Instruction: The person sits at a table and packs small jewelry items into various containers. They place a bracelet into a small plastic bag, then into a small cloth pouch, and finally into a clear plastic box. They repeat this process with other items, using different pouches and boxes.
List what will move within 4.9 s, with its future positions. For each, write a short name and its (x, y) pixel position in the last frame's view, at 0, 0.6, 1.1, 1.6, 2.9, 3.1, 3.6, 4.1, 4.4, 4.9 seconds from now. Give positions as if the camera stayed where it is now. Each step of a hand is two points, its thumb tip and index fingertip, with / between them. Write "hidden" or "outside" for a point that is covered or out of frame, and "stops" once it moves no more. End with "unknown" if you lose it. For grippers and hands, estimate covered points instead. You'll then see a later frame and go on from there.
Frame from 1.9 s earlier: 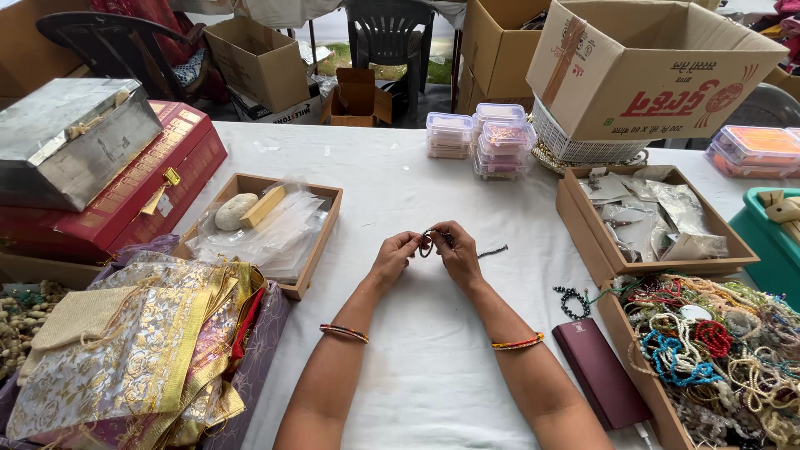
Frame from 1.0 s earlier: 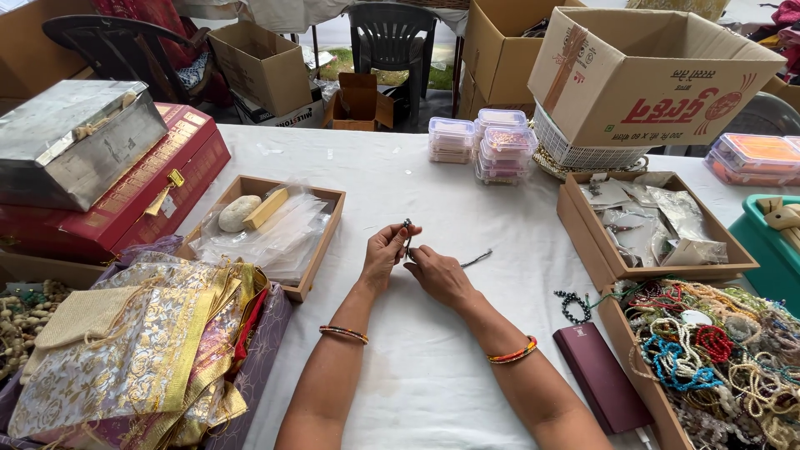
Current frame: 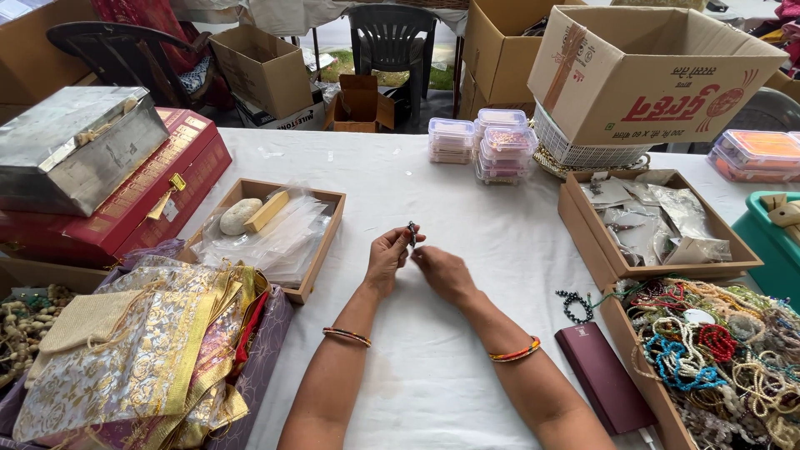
dark beaded necklace: (412, 235) (422, 248) (417, 243) (417, 248) (428, 249) (428, 244) (425, 247) (423, 251) stops
left hand: (409, 230)/(419, 231) (419, 241)/(424, 249) (411, 233)/(421, 246) (413, 235)/(421, 252) (419, 245)/(416, 251) (422, 242)/(420, 243) (417, 242)/(415, 246) (413, 239)/(413, 243) (420, 243)/(420, 227) (415, 244)/(417, 235)
right hand: (413, 258)/(416, 257) (429, 238)/(434, 236) (429, 240)/(427, 238) (430, 244)/(425, 237) (416, 254)/(414, 241) (419, 247)/(420, 234) (417, 248)/(417, 238) (417, 252)/(419, 243) (423, 242)/(425, 244) (421, 247)/(418, 243)

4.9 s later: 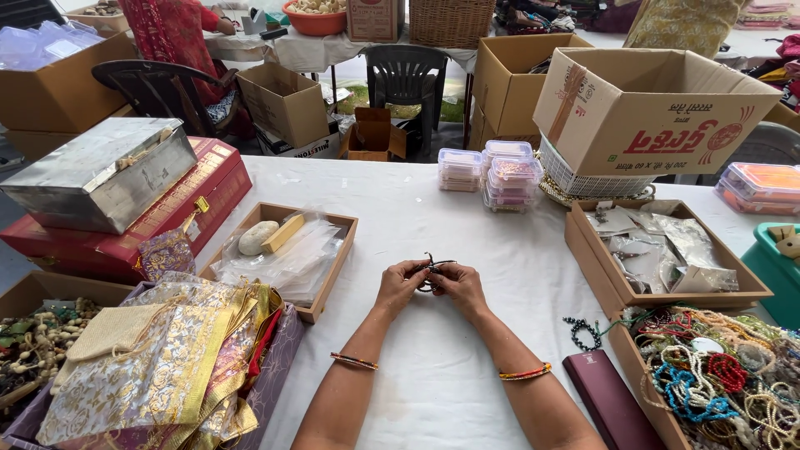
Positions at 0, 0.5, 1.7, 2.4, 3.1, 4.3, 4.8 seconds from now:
dark beaded necklace: (429, 275) (427, 274) (426, 279) (410, 264) (410, 269) (421, 267) (417, 271)
left hand: (426, 270)/(429, 262) (426, 268)/(426, 262) (429, 276)/(428, 266) (409, 258)/(407, 251) (414, 261)/(411, 255) (418, 258)/(420, 253) (419, 262)/(420, 257)
right hand: (432, 273)/(430, 269) (433, 272)/(430, 266) (433, 265)/(430, 264) (419, 285)/(421, 277) (422, 281)/(424, 277) (425, 272)/(428, 270) (412, 286)/(412, 282)

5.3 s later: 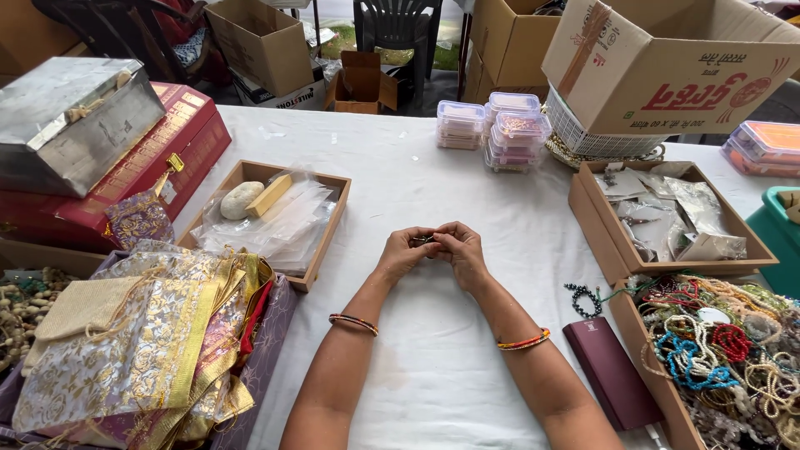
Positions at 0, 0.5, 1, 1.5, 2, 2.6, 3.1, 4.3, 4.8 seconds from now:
left hand: (437, 244)/(437, 234) (433, 239)/(435, 233) (426, 233)/(427, 228) (427, 230)/(433, 227) (429, 238)/(432, 228) (428, 235)/(429, 224) (329, 181)/(326, 178) (306, 224)/(301, 198) (375, 199)/(381, 192)

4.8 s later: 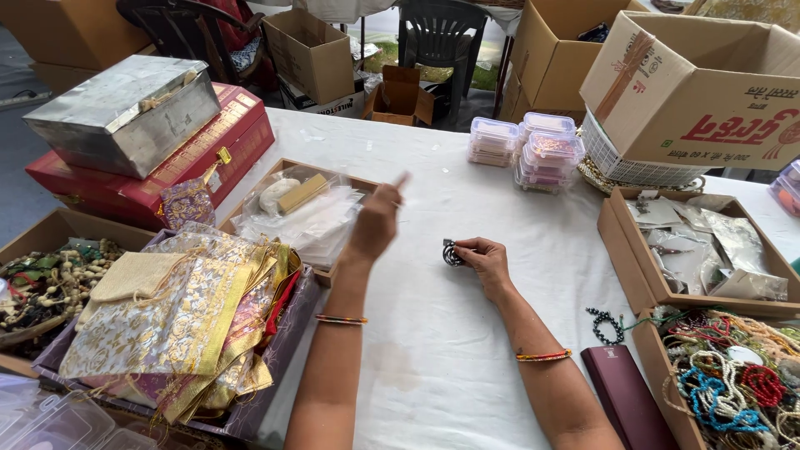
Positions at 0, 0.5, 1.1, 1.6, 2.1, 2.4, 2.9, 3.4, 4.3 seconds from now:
dark beaded necklace: (451, 252) (476, 240) (466, 243) (455, 249) (445, 259) (452, 251) (443, 262) (452, 264) (458, 248)
small clear plastic bag: (390, 210) (441, 259) (428, 237) (432, 225) (442, 243) (436, 228) (427, 233) (433, 230) (450, 231)
left hand: (398, 199)/(404, 193) (428, 255)/(448, 247) (444, 264)/(437, 258) (429, 248)/(437, 246) (436, 245)/(440, 243) (436, 246)/(440, 243) (432, 252)/(443, 237) (441, 256)/(453, 248) (452, 241)/(433, 219)
right hand: (456, 246)/(454, 243) (483, 234)/(484, 230) (473, 238)/(473, 232) (461, 245)/(459, 239) (451, 252)/(448, 250) (459, 244)/(458, 240) (449, 256)/(445, 252) (454, 255)/(453, 254) (468, 241)/(466, 233)

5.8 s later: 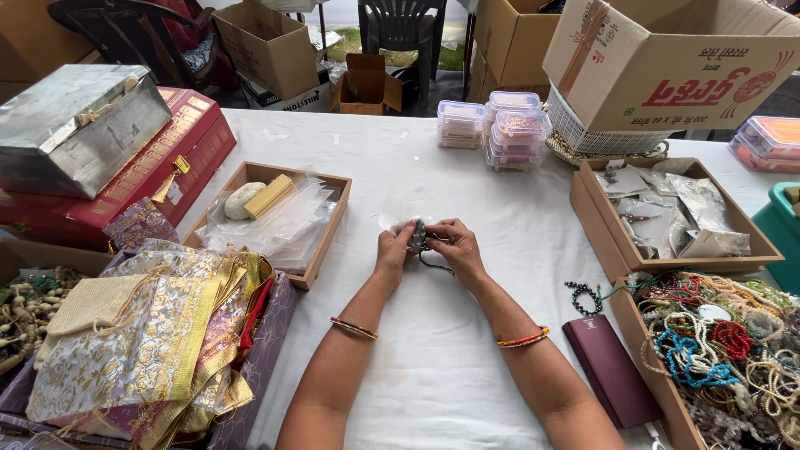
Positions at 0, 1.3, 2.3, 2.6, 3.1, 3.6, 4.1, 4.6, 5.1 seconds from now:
dark beaded necklace: (419, 240) (420, 242) (418, 238) (414, 238) (408, 237) (394, 226) (404, 230) stops
small clear plastic bag: (404, 225) (406, 229) (402, 225) (401, 226) (397, 228) (385, 226) (394, 228) stops
left hand: (413, 222)/(421, 227) (429, 236)/(427, 233) (420, 228)/(419, 224) (421, 228)/(418, 220) (414, 227)/(414, 223) (401, 217)/(397, 212) (409, 220)/(408, 217) stops
right hand: (427, 240)/(424, 229) (434, 233)/(433, 228) (433, 229)/(437, 225) (426, 235)/(423, 233) (421, 239)/(416, 228) (421, 249)/(422, 245) (429, 238)/(427, 235) stops

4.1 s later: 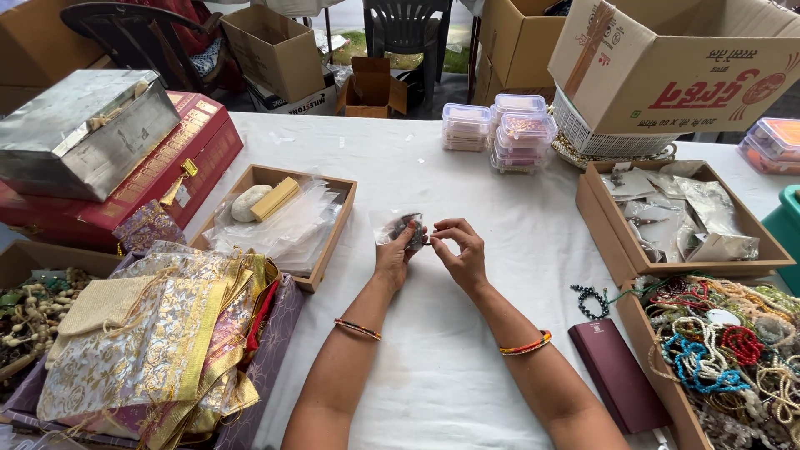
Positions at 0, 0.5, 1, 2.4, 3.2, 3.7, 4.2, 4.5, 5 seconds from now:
dark beaded necklace: (409, 233) (410, 231) (412, 232) (419, 235) (422, 235) (430, 231) (423, 243) (426, 242) (430, 244)
small clear plastic bag: (399, 230) (399, 230) (401, 229) (409, 231) (414, 230) (430, 230) (425, 236) stops
left hand: (413, 222)/(413, 219) (405, 218)/(411, 219) (408, 220)/(411, 219) (427, 230)/(423, 223) (433, 233)/(421, 211) (423, 220)/(414, 204) (424, 222)/(426, 222) (411, 216)/(416, 220) (422, 225)/(425, 226)
right hand: (434, 240)/(432, 237) (434, 237)/(432, 234) (434, 237)/(434, 235) (439, 235)/(442, 225) (438, 234)/(439, 233) (447, 229)/(446, 225) (437, 232)/(445, 212) (437, 231)/(434, 232) (443, 226)/(445, 226)

